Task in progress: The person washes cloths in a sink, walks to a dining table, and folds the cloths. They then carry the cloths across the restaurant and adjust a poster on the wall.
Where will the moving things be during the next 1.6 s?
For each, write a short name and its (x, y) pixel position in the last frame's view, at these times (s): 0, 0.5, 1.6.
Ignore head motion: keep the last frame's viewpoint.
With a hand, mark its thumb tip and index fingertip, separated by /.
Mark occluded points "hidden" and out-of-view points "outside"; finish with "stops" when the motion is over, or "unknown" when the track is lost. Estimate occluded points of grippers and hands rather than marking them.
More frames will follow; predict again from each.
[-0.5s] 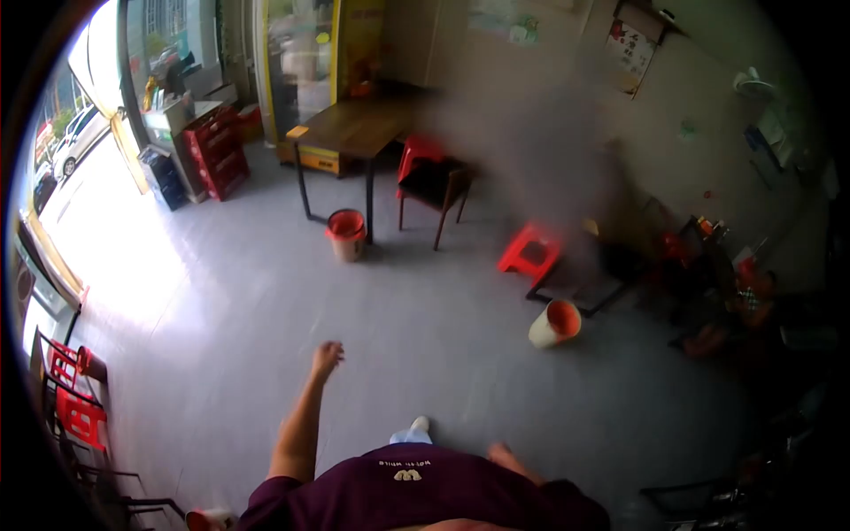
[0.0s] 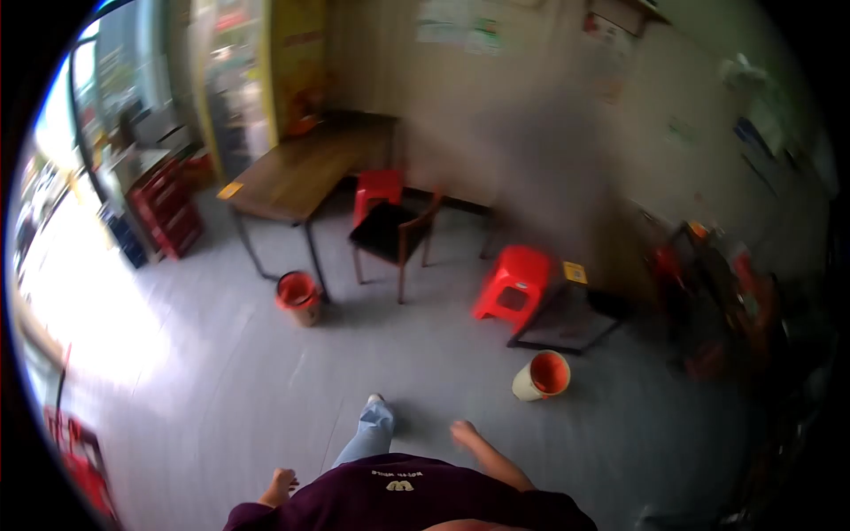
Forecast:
left hand: (307, 479)/(306, 481) (392, 263)/(392, 268) (400, 153)/(400, 160)
right hand: (450, 427)/(449, 431) (490, 370)/(490, 374) (495, 221)/(496, 226)

